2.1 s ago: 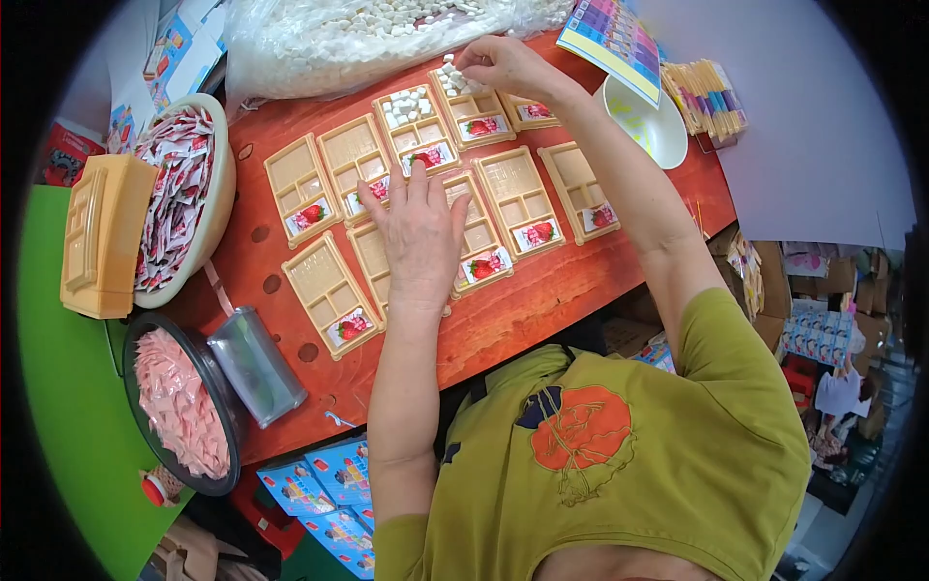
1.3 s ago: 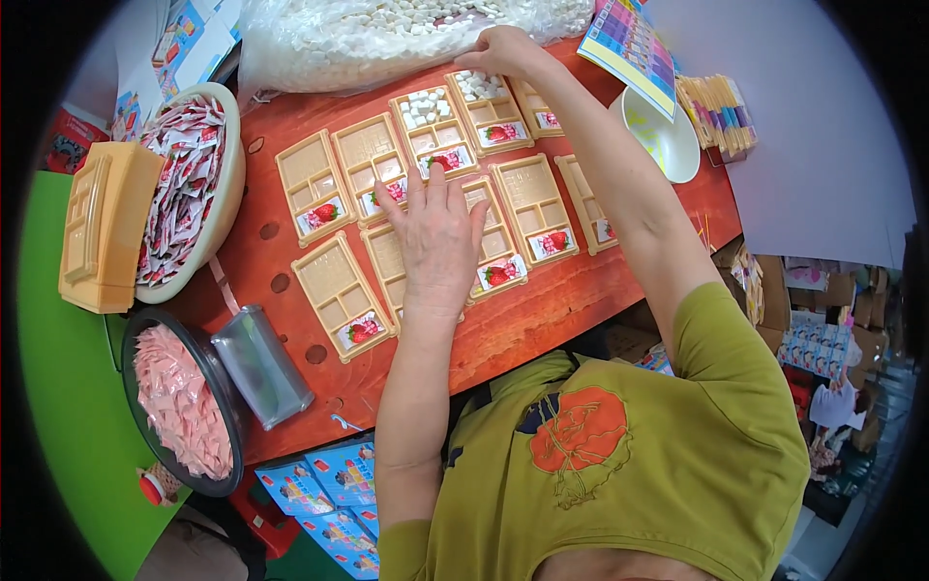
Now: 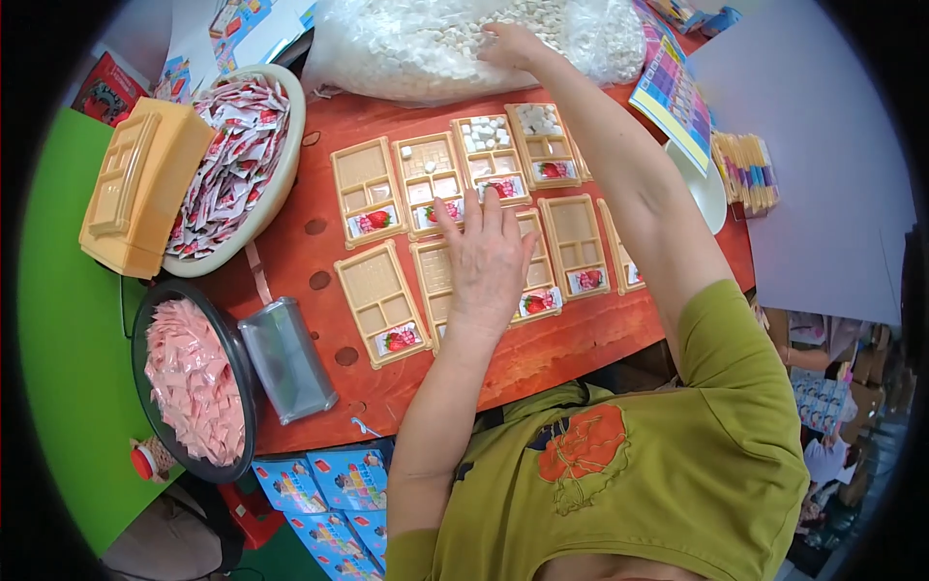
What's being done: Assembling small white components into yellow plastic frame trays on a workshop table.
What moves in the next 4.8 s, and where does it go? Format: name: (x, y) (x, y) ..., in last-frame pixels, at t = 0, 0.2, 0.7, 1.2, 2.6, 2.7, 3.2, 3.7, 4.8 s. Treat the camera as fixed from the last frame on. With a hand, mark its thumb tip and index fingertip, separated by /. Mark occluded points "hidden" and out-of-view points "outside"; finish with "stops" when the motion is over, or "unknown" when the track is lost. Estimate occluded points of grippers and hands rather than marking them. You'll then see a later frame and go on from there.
handful of small white pieces: hidden (492, 44) (456, 94) (428, 151) stops
handful of small white pieces: hidden hidden hidden hidden hidden hidden (524, 41) (360, 153) (356, 162)
left hand: (535, 234)/(508, 209) (541, 234)/(513, 207) (491, 212)/(459, 198) (490, 212)/(458, 196) (497, 210)/(462, 194) (491, 212)/(455, 196) (492, 211)/(456, 196) (413, 222)/(376, 212) (406, 222)/(373, 213)
right hand: (479, 49)/(481, 31) (485, 42)/(480, 34) (457, 98)/(450, 78) (440, 143)/(430, 129) (497, 29)/(503, 22) (485, 36)/(487, 30) (507, 29)/(507, 27) (358, 161)/(352, 140) (368, 151)/(370, 143)

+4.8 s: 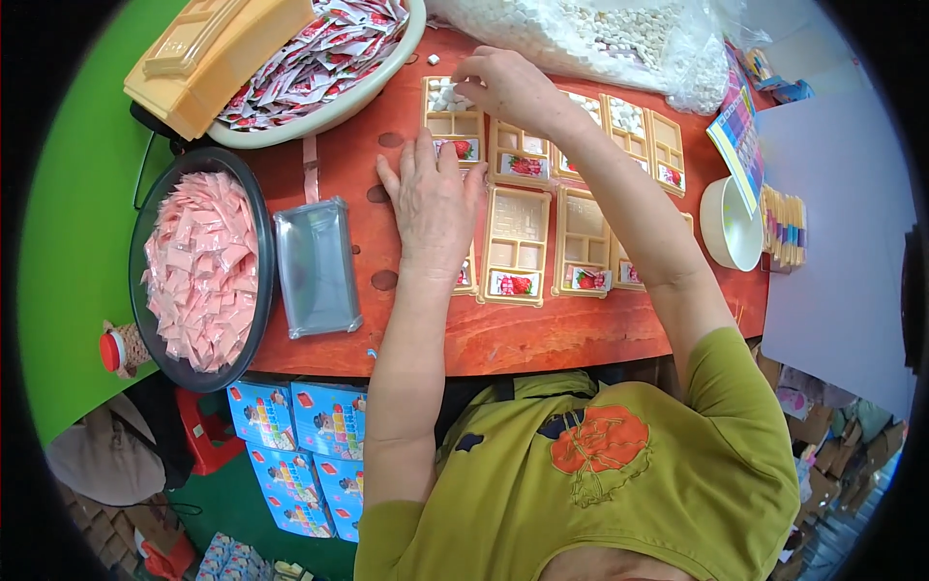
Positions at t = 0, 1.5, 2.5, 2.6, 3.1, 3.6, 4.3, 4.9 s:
right hand: (460, 91)/(461, 85) (568, 32)/(570, 22) (662, 117)/(658, 109) (670, 120)/(664, 108) (674, 139)/(673, 135) (668, 123)/(667, 121) (644, 97)/(646, 104) (623, 107)/(626, 105)

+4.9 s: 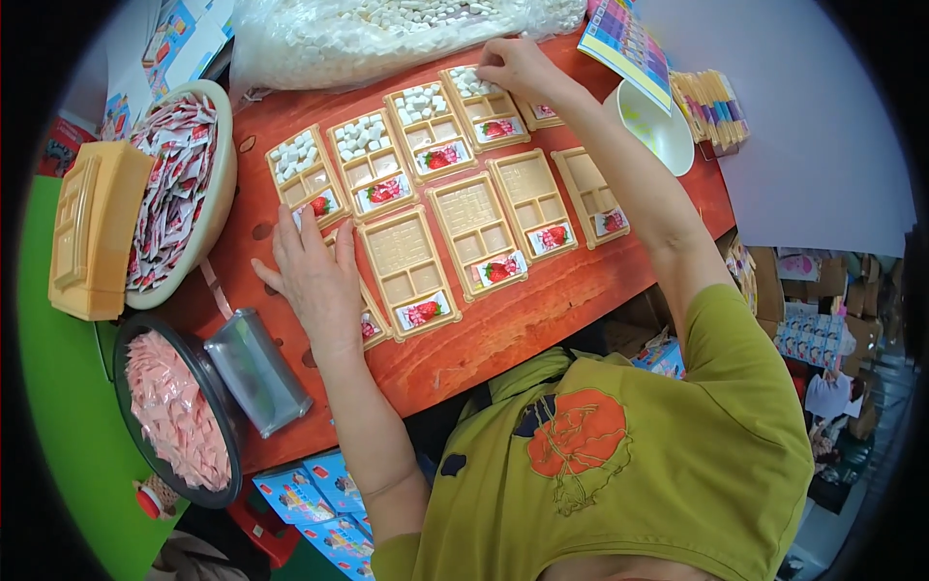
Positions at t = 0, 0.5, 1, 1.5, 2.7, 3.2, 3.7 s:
right hand: (477, 69)/(482, 64) (445, 58)/(453, 74) (392, 84)/(404, 99) (391, 75)/(398, 90) (261, 138)/(276, 146) (442, 25)/(449, 44) (438, 22)/(444, 38)

